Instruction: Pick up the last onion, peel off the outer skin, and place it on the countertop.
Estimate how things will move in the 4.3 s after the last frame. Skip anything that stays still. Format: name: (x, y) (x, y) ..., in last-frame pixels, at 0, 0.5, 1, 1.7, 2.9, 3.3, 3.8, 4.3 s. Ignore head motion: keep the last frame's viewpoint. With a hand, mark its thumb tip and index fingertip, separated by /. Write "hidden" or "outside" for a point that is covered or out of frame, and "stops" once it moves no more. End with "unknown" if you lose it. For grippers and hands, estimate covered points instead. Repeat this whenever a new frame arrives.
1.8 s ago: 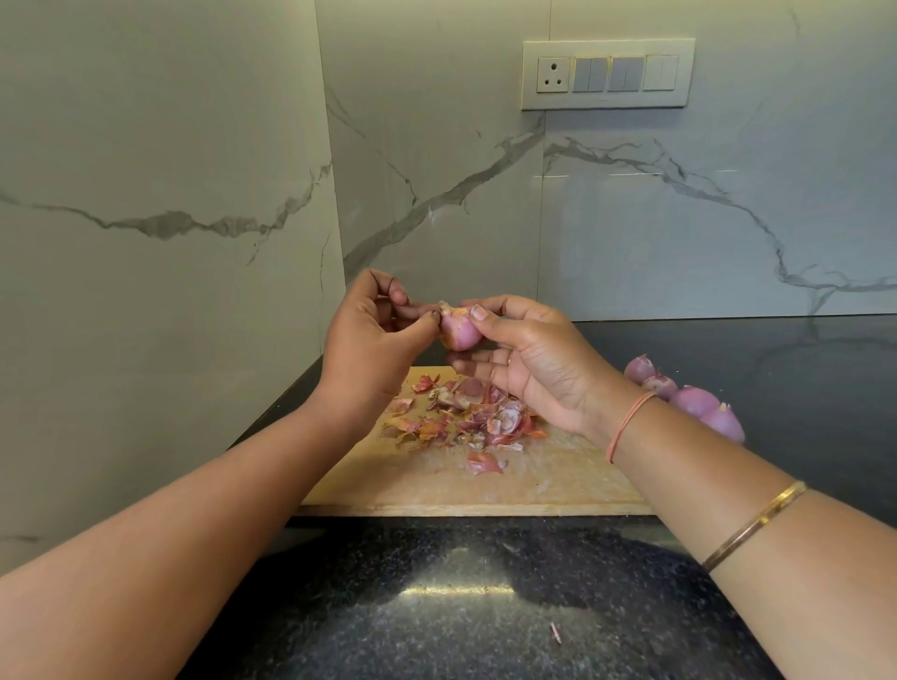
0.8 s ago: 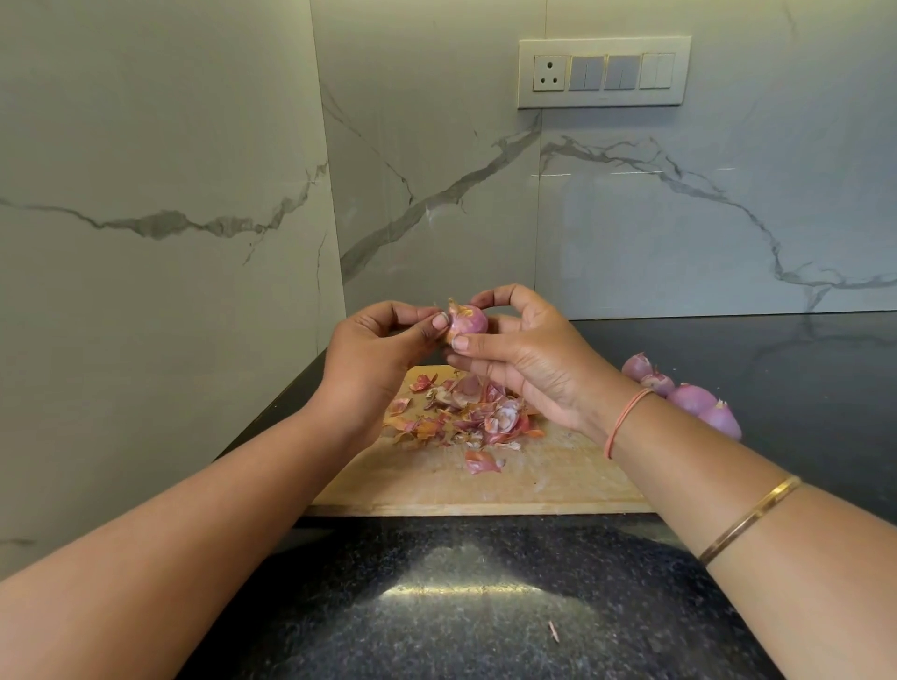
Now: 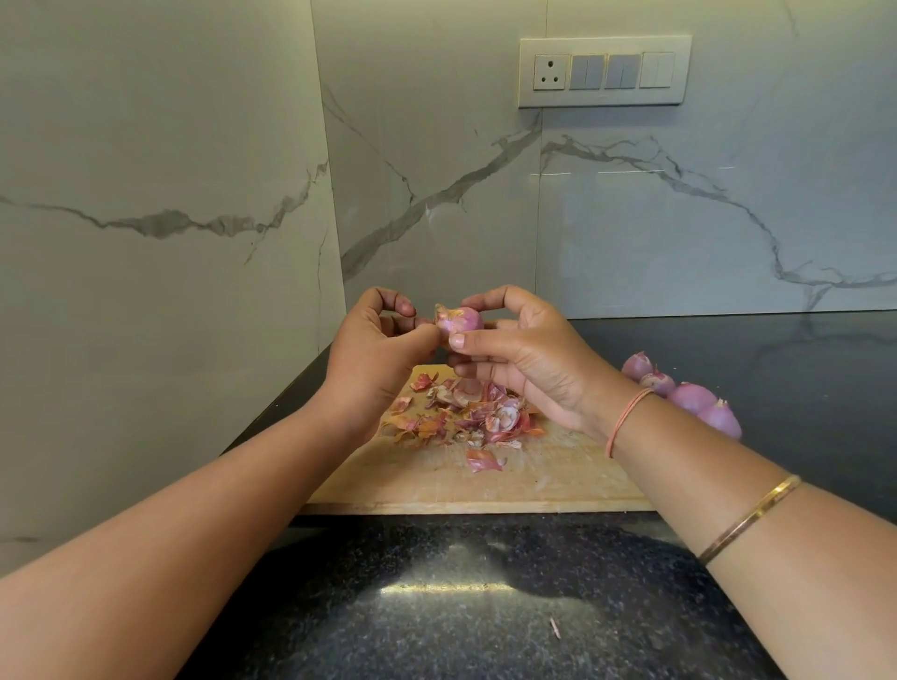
small red onion: (458, 325) (459, 323) (465, 328) (475, 319) (468, 317) (483, 326) stops
left hand: (440, 327)/(417, 313) (430, 327)/(435, 324) (436, 336)/(439, 339) (461, 322)/(461, 333) (414, 315)/(410, 314) (473, 338)/(465, 296) (467, 342)/(471, 325) (480, 344)/(481, 317)
right hand: (447, 346)/(456, 309) (459, 317)/(443, 309) (464, 313)/(440, 326) (481, 301)/(455, 314) (472, 293)/(452, 308) (484, 299)/(468, 314) (481, 295)/(472, 321) (479, 292)/(468, 323)

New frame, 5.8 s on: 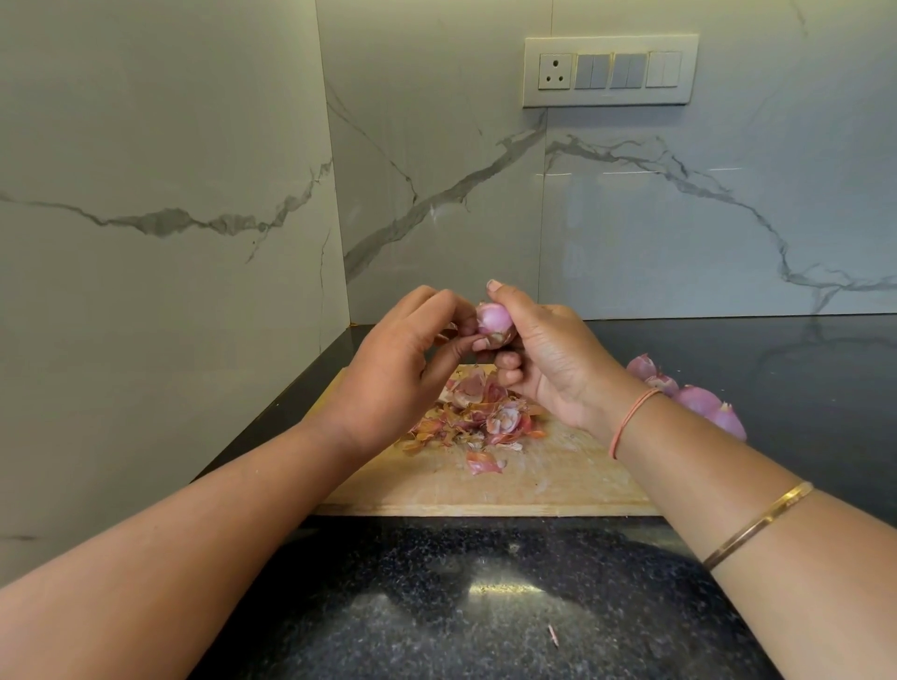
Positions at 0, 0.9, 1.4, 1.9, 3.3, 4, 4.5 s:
small red onion: (493, 322) (465, 326) (469, 332) (463, 333) (461, 326) (467, 328) (457, 326)
left hand: (477, 334)/(476, 331) (413, 311)/(419, 320) (426, 325)/(447, 323) (445, 332)/(442, 331) (435, 315)/(441, 317) (441, 323)/(443, 325) (438, 328)/(434, 336)
right hand: (482, 286)/(474, 318) (460, 317)/(454, 304) (445, 349)/(457, 310) (437, 364)/(453, 313) (433, 353)/(459, 308) (442, 355)/(459, 309) (441, 349)/(443, 305)

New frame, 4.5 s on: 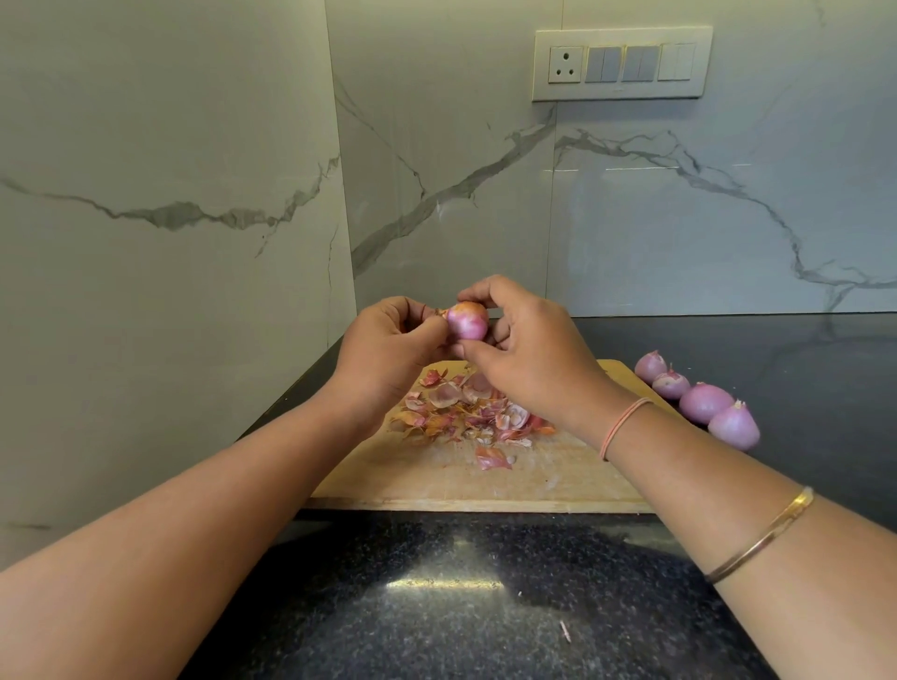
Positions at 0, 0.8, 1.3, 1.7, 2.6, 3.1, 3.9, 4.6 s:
left hand: (448, 323)/(443, 331) (432, 310)/(428, 317) (427, 324)/(425, 324) (464, 313)/(465, 318) (401, 304)/(405, 305) (452, 296)/(459, 302) (439, 307)/(447, 316) (437, 309)/(444, 315)
right hand: (451, 344)/(453, 300) (461, 332)/(445, 299) (462, 338)/(446, 304) (454, 352)/(461, 302) (464, 342)/(437, 320) (466, 336)/(468, 305) (477, 314)/(446, 313) (465, 337)/(469, 313)

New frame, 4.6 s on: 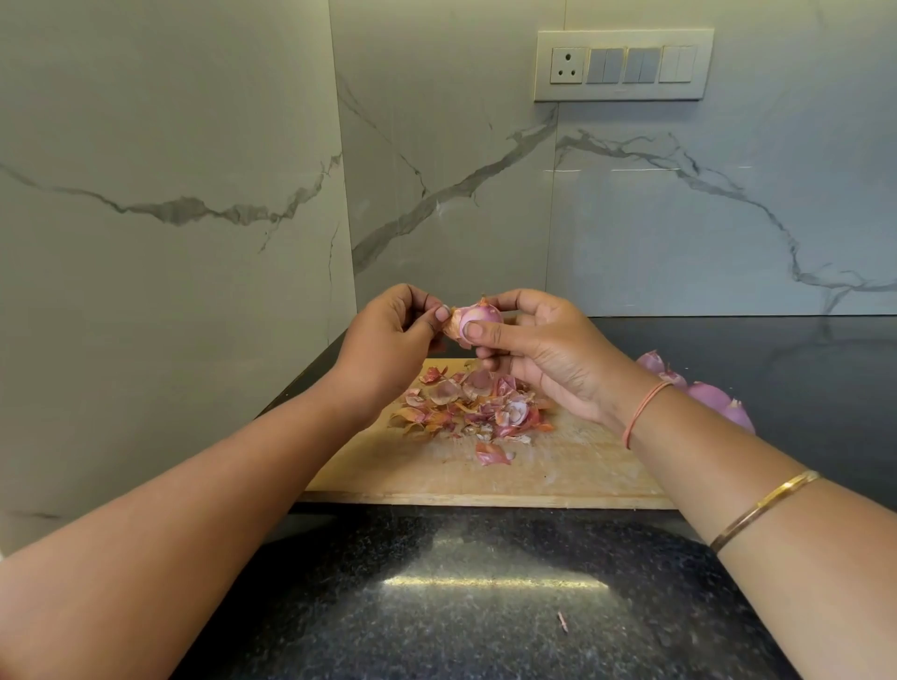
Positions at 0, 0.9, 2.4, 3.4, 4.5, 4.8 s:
left hand: (438, 307)/(445, 313) (390, 304)/(398, 297) (460, 323)/(463, 316) (445, 307)/(433, 325) (443, 310)/(458, 328) (463, 314)/(459, 340)
right hand: (466, 334)/(470, 311) (476, 337)/(449, 317) (468, 346)/(453, 307) (474, 315)/(460, 317) (467, 352)/(459, 315) (464, 345)/(460, 316)

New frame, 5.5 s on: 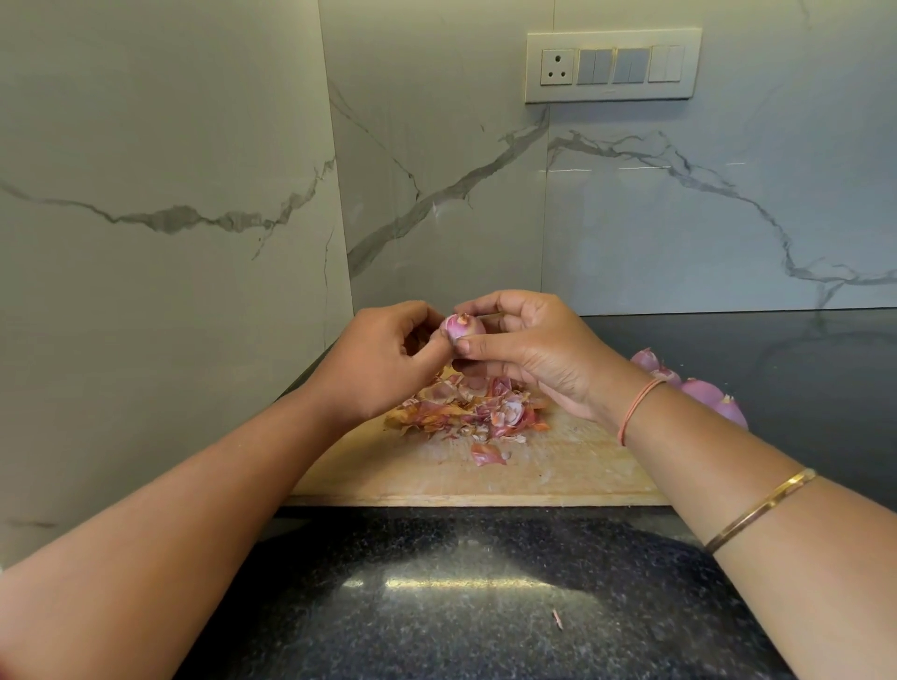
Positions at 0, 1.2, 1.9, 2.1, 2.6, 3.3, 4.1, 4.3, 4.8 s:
left hand: (456, 325)/(454, 341) (446, 315)/(432, 342) (442, 319)/(432, 337) (429, 314)/(422, 335) (453, 327)/(465, 332) (443, 331)/(452, 339) (424, 334)/(417, 350) (415, 345)/(428, 337) (460, 334)/(456, 354)
right hand: (456, 354)/(451, 319) (460, 332)/(448, 318) (450, 340)/(445, 316) (454, 345)/(455, 316) (449, 354)/(466, 316) (445, 362)/(455, 318) (452, 353)/(439, 320) (457, 368)/(446, 318) (456, 362)/(466, 317)

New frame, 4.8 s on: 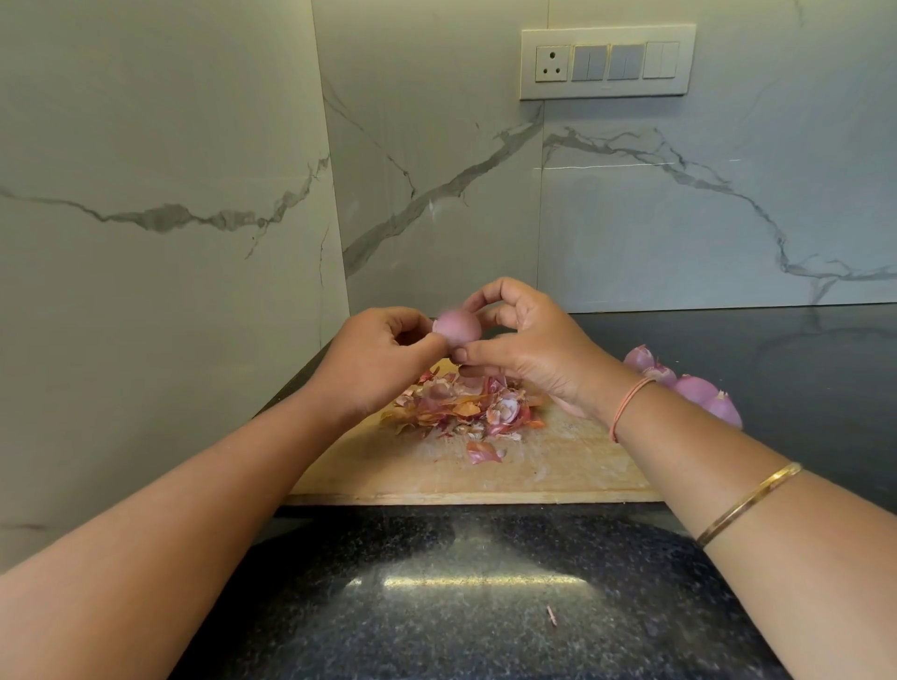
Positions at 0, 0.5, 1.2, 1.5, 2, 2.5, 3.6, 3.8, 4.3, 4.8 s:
left hand: (455, 332)/(451, 352) (427, 321)/(429, 350) (439, 342)/(434, 340) (450, 321)/(454, 315) (448, 331)/(456, 343) (440, 314)/(455, 332) (427, 312)/(424, 344) (423, 316)/(429, 347) (442, 306)/(451, 304) (439, 312)/(432, 329)
right hand: (451, 359)/(461, 315) (450, 353)/(448, 307) (456, 352)/(461, 312) (455, 354)/(459, 314) (443, 358)/(458, 318) (447, 350)/(461, 314) (456, 348)/(438, 313) (450, 347)/(442, 314) (452, 337)/(446, 312) (450, 336)/(449, 318)

